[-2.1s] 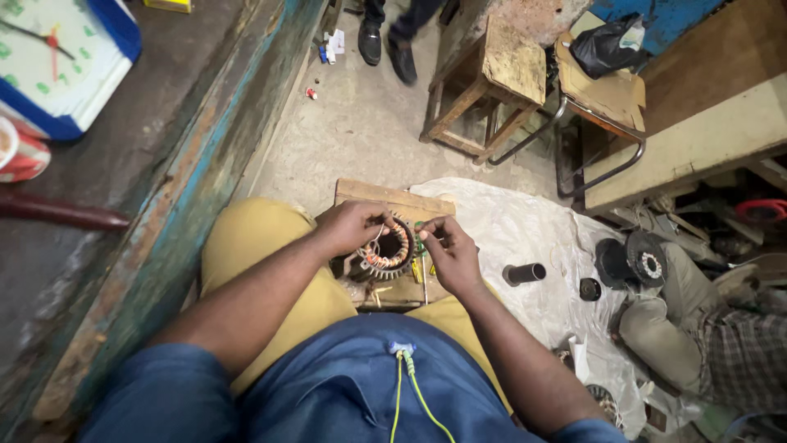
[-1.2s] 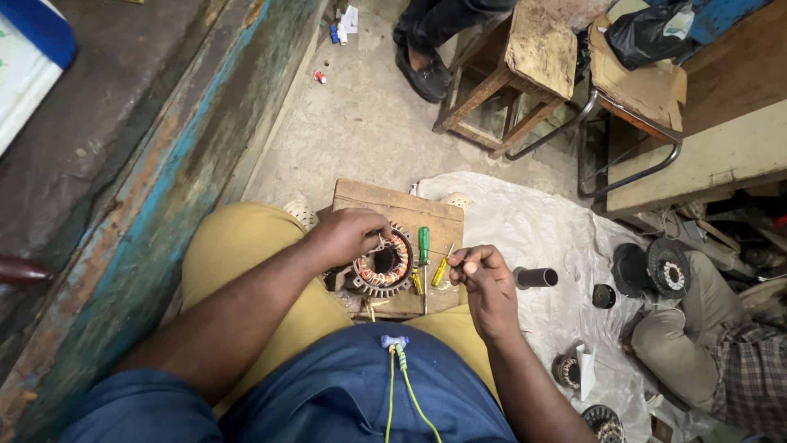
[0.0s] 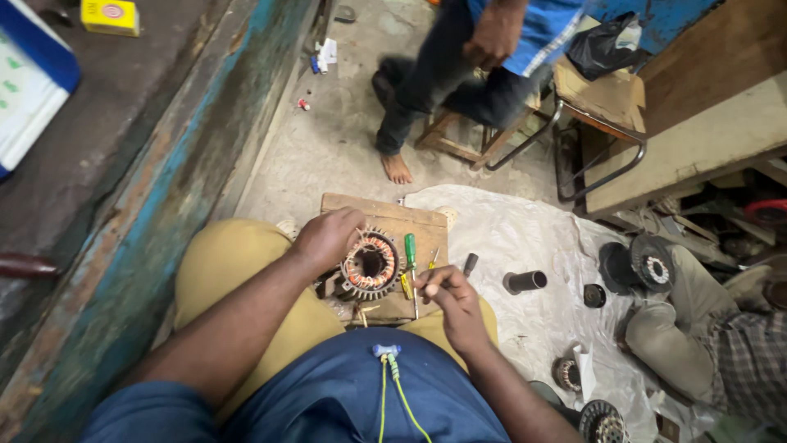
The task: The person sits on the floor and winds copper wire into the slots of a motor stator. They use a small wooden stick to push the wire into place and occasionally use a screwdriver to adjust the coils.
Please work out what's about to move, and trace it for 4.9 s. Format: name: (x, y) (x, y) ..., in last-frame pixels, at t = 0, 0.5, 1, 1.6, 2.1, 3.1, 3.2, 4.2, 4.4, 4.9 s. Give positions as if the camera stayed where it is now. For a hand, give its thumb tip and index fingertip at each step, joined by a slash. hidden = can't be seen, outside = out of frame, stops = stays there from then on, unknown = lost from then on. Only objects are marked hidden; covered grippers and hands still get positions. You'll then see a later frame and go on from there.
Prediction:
right hand: (431, 290)/(430, 287) (435, 292)/(435, 289) (437, 292)/(436, 289) (592, 297)/(620, 279) (604, 280)/(617, 265) (374, 250)/(376, 225) (369, 245)/(371, 228) (369, 241)/(373, 234) stops

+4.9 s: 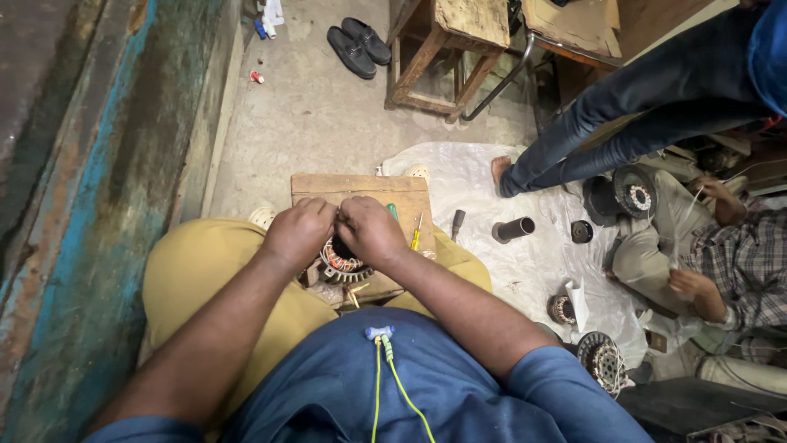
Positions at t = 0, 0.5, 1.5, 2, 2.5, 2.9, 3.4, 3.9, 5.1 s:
left hand: (330, 226)/(325, 219) (327, 222)/(325, 219) (331, 223)/(330, 212) (329, 205)/(324, 202) (331, 207)/(327, 202) (328, 204)/(325, 204) (333, 209)/(328, 206) (332, 214)/(328, 205) (327, 214)/(319, 211)
right hand: (339, 223)/(347, 220) (342, 221)/(346, 214) (404, 244)/(405, 236) (330, 242)/(343, 222) (352, 232)/(356, 226) (357, 254)/(358, 247) (358, 253)/(359, 250) (363, 269)/(360, 263) (342, 242)/(351, 238)

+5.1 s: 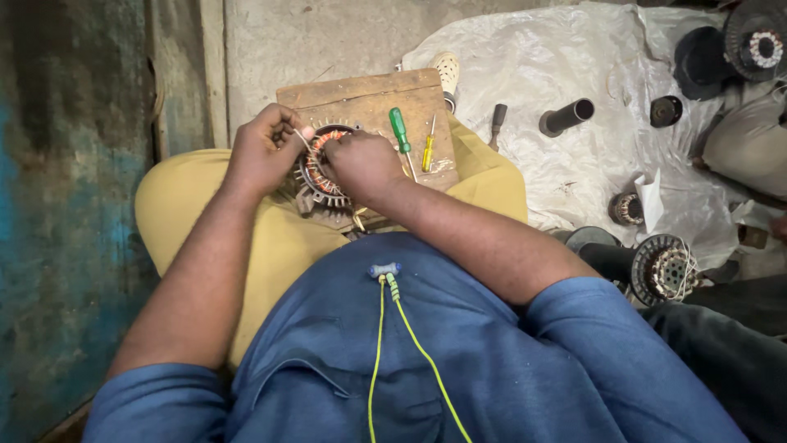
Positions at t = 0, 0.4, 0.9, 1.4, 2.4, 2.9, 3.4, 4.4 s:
left hand: (309, 134)/(300, 131) (309, 135)/(300, 131) (298, 128)/(306, 121) (298, 128)/(306, 120) (304, 132)/(316, 117) stops
right hand: (330, 164)/(341, 159) (327, 159)/(332, 147) (339, 162)/(334, 157) (343, 168)/(339, 164) (342, 175)/(340, 168) (347, 178)/(349, 175) (345, 175)/(341, 168) (348, 175)/(342, 167)

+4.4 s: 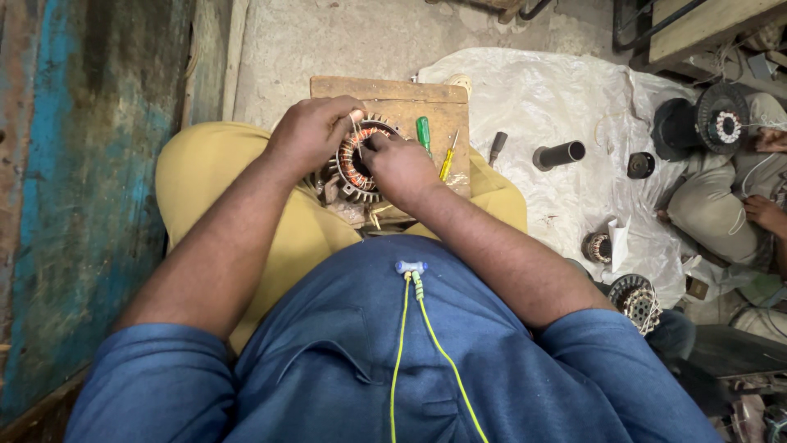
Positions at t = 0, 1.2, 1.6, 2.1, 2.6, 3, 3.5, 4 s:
white binding string: (358, 135) (360, 140) (363, 147) (353, 133) (321, 142) (320, 122) (358, 134) (359, 126)
left hand: (355, 120)/(360, 108) (351, 116)/(356, 106) (355, 118)/(362, 113) (328, 132)/(329, 150) (303, 134)/(294, 125) (288, 110)/(266, 108) (354, 145)/(352, 131) (346, 131)/(348, 126)
right hand: (376, 171)/(370, 162) (373, 143)/(376, 136) (379, 131)/(377, 123) (399, 130)/(392, 121) (396, 131)/(389, 123) (397, 133)/(391, 125) (395, 129)/(388, 122) (393, 126)/(384, 119)

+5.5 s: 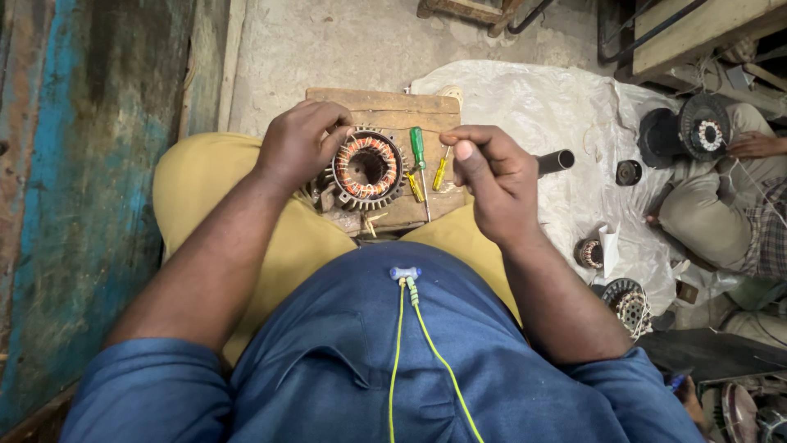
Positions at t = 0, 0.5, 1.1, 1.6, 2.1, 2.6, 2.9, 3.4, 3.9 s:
white binding string: (350, 133) (363, 143) (343, 132) (360, 164) (361, 167) (361, 166) (361, 167) (378, 156) (371, 134)
thin copper wire needle: (424, 132) (441, 189) (390, 138) hidden hidden hidden hidden hidden hidden
left hand: (348, 131)/(343, 122) (350, 115)/(347, 102) (380, 183)/(388, 176) (392, 228)/(397, 221) (347, 142)/(348, 133) (348, 145)/(344, 128) (351, 141)/(350, 136) (354, 139)/(346, 135) (347, 141)/(351, 124)
right hand: (463, 148)/(450, 139) (465, 193)/(454, 185) (404, 150)/(397, 133) (382, 180)/(369, 166) (376, 182)/(363, 169) (377, 183)/(361, 169) (377, 185)/(361, 173) (385, 160)/(367, 162) (389, 144)/(370, 142)

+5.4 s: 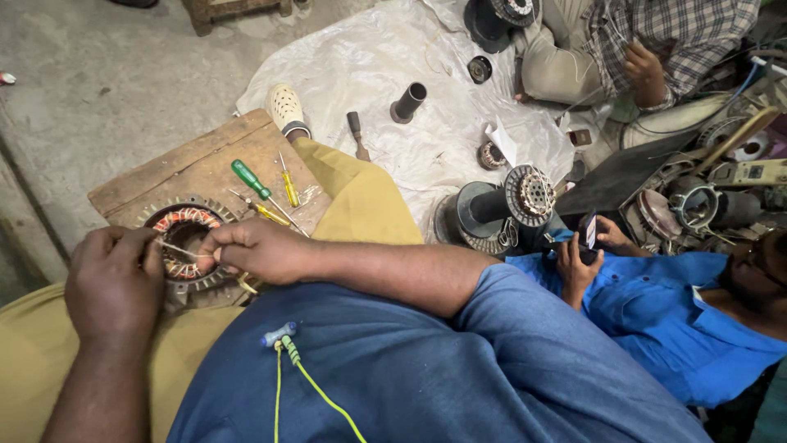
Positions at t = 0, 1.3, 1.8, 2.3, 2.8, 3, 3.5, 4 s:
white binding string: (180, 250) (195, 248) (192, 253) (200, 248) (190, 250) (158, 257) (125, 235) (167, 235)
left hand: (151, 250)/(151, 243) (160, 241)/(148, 241) (161, 245)/(127, 225) (156, 247)/(143, 243) (160, 241)/(112, 220) (162, 236)/(115, 213) (172, 240)/(143, 225) (168, 237)/(134, 222)
right hand: (220, 259)/(207, 269) (250, 263)/(239, 269) (251, 263)/(245, 272) (261, 256)/(255, 264) (221, 258)/(214, 272) (188, 244)/(181, 257) (92, 193)/(91, 207) (209, 226)/(202, 232)

